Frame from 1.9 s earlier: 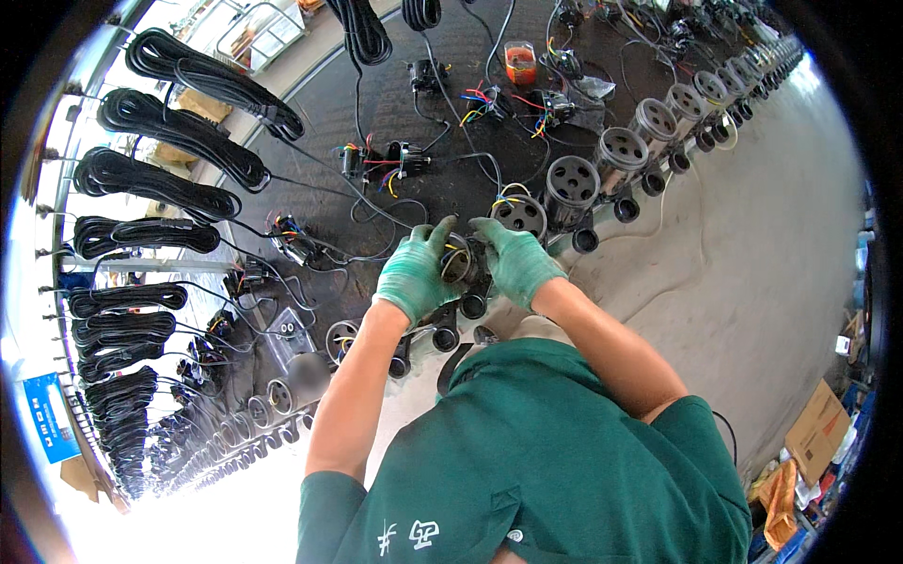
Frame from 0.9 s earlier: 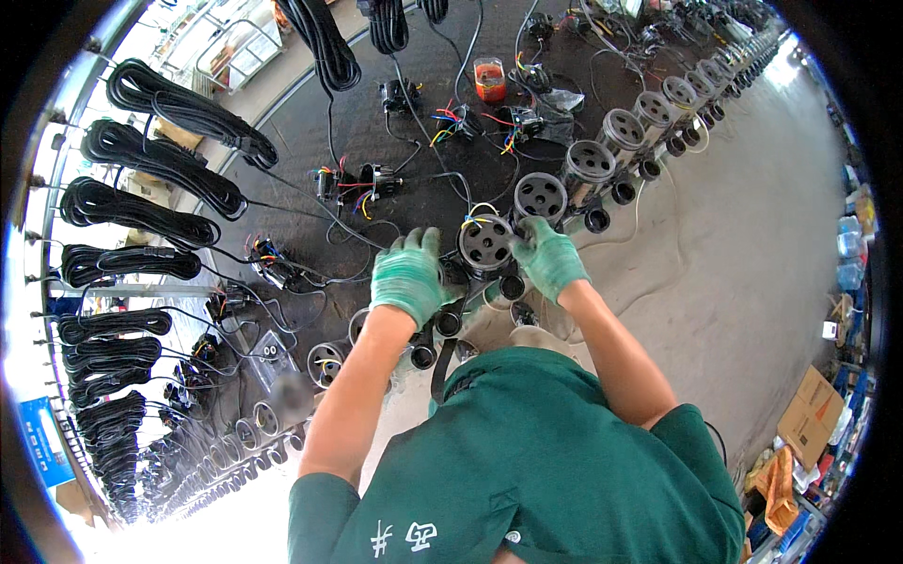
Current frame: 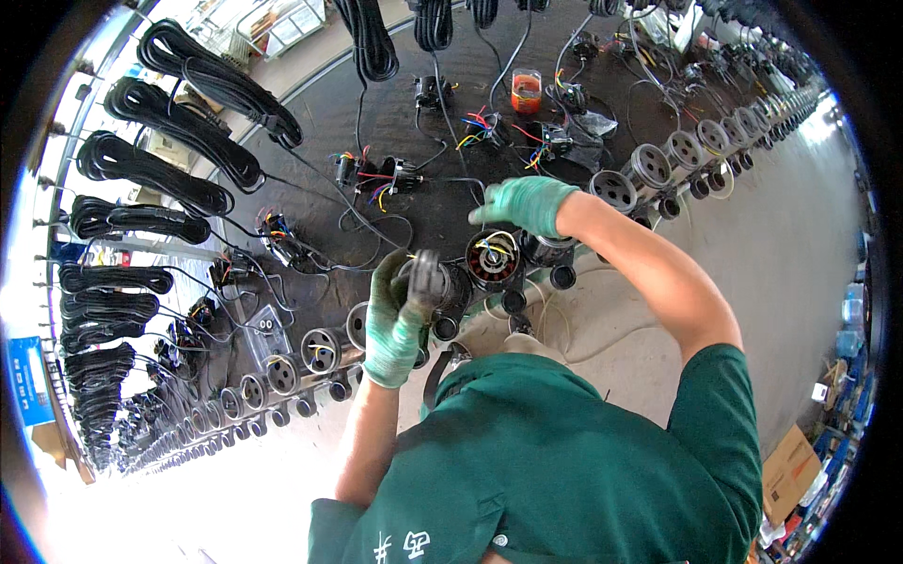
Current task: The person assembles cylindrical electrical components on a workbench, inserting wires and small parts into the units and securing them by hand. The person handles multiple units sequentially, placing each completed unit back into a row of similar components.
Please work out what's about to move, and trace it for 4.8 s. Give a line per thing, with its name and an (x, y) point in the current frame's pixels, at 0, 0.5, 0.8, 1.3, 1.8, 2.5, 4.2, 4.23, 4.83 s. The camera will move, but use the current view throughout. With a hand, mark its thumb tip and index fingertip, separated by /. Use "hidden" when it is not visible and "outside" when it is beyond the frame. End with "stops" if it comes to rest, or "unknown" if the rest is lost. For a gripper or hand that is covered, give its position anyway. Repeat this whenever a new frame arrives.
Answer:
round gray end cap with holes: (425, 279) (428, 282) (434, 272) (447, 256) (457, 243) (481, 243) (491, 250) stops
left hand: (425, 296)/(405, 252) (402, 279)/(413, 259) (412, 268)/(423, 249) (435, 251)/(423, 239) (466, 254)/(426, 230) (500, 263)/(455, 234) (481, 272)/(452, 261) (479, 271)/(454, 258) (534, 264)/(524, 184)
right hand: (516, 213)/(475, 217) (482, 251)/(474, 251) (470, 244)/(468, 244) (463, 240)/(467, 240) (470, 245)/(462, 240) (493, 243)/(494, 235) (498, 269)/(488, 215) (510, 257)/(505, 212) (587, 239)/(569, 219)

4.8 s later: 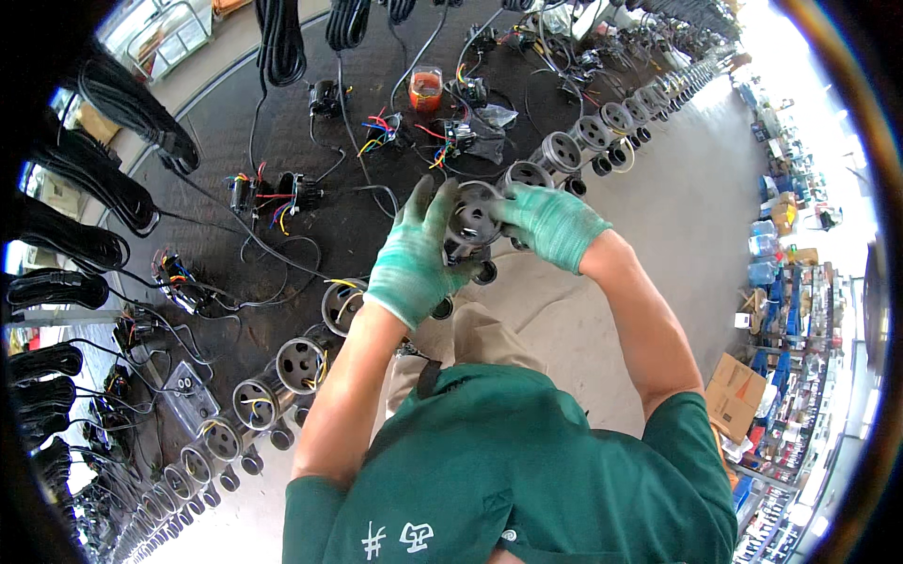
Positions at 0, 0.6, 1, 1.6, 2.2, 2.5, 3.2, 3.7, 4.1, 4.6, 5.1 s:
round gray end cap with holes: (474, 214) (411, 241) (442, 250) (441, 234) (457, 248) (471, 230) (476, 215) (490, 207) (481, 216) stops
left hand: (465, 266)/(447, 186) (438, 240)/(370, 208) (474, 247)/(391, 233) (451, 226)/(408, 213) (469, 252)/(417, 233) (492, 236)/(433, 217) (496, 239)/(443, 191) (503, 233)/(456, 180) (493, 242)/(454, 186) (492, 245)/(462, 202) (520, 222)/(489, 157)
right hand: (513, 232)/(493, 215) (467, 210)/(448, 205) (446, 221)/(436, 225) (486, 200)/(468, 208) (475, 200)/(463, 202) (476, 201)/(463, 205) (467, 203)/(453, 205) (471, 199)/(455, 200) (471, 189)/(455, 190) (534, 160)/(516, 151) (564, 213)/(550, 201)

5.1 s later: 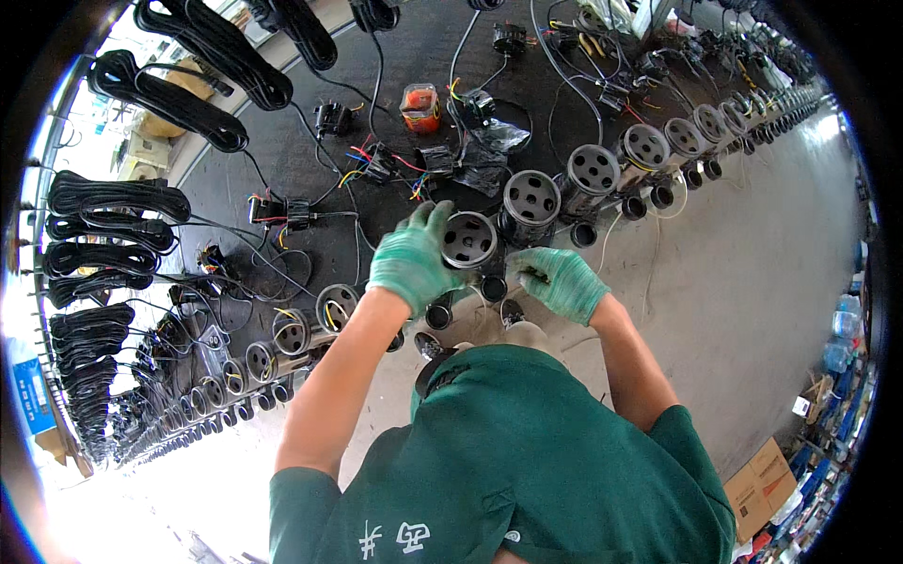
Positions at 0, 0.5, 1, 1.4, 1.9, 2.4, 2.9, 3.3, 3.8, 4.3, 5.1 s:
round gray end cap with holes: (467, 240) (428, 220) (414, 224) (431, 227) (461, 228) (466, 240) (468, 244) (468, 244) (464, 247) (467, 249) (475, 245)
left hand: (463, 281)/(438, 204) (435, 239)/(401, 195) (407, 237)/(394, 200) (423, 220)/(428, 189) (467, 236)/(447, 191) (475, 267)/(454, 202) (473, 278)/(453, 216) (476, 278)/(455, 217) (477, 278)/(466, 221) (481, 274)/(470, 218) (487, 274)/(477, 207)
right hand: (522, 278)/(510, 260) (519, 281)/(511, 264) (452, 264)/(464, 258) (465, 265)/(469, 253) (458, 269)/(456, 251) (460, 276)/(465, 259) (481, 272)/(484, 253) (483, 253)/(481, 218) (482, 247)/(477, 221) (495, 260)/(494, 238) (518, 268)/(514, 245)

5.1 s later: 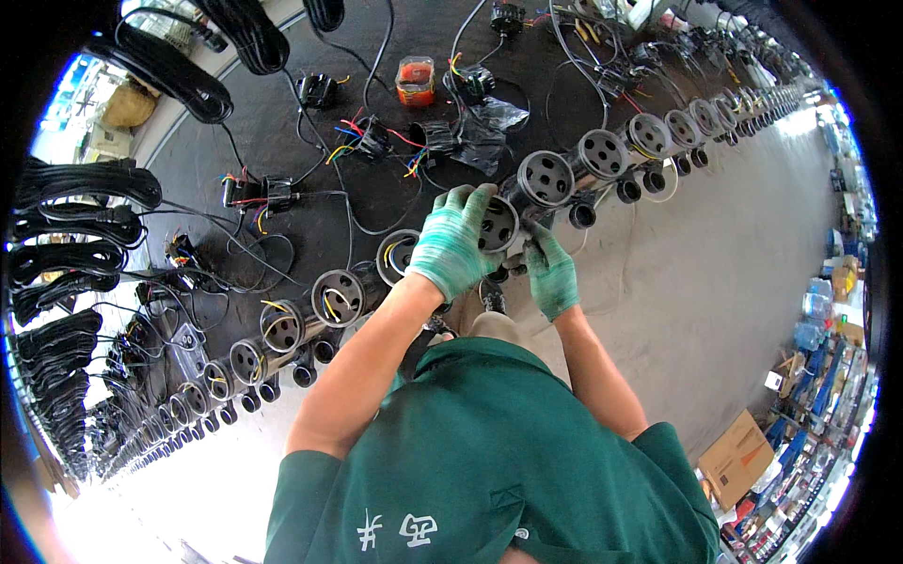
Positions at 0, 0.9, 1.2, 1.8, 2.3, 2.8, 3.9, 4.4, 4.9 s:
round gray end cap with holes: (546, 179) (546, 179) (546, 179) (542, 184) (501, 160) (495, 170) (523, 280) (525, 267) (535, 237)
left hand: (496, 255)/(490, 185) (480, 258)/(503, 197) (485, 255)/(507, 195) (528, 220)/(554, 162) (519, 171)/(440, 136) (491, 177)/(437, 144) (518, 298)/(477, 272) (520, 285)/(485, 259) (539, 242)/(484, 232)
right hand: (524, 248)/(519, 224) (517, 295)/(513, 273) (525, 297)/(520, 276) (563, 239)/(555, 223) (575, 214)/(567, 191) (547, 218)/(528, 209) (538, 191)/(507, 217) (516, 206)/(499, 218) (549, 201)/(526, 210)

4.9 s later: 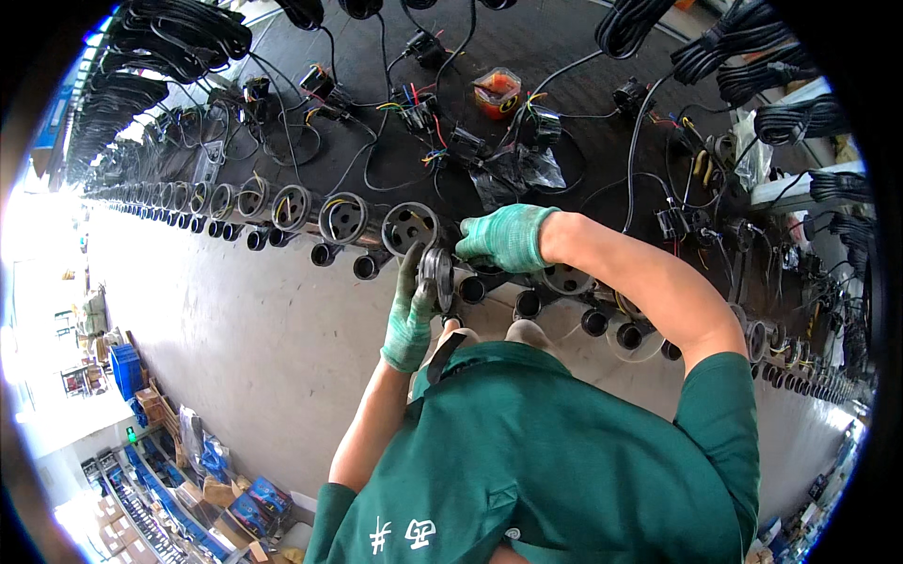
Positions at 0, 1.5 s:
round gray end cap with holes: (437, 278) (475, 264)
left hand: (425, 282)/(418, 244) (502, 291)/(454, 235)

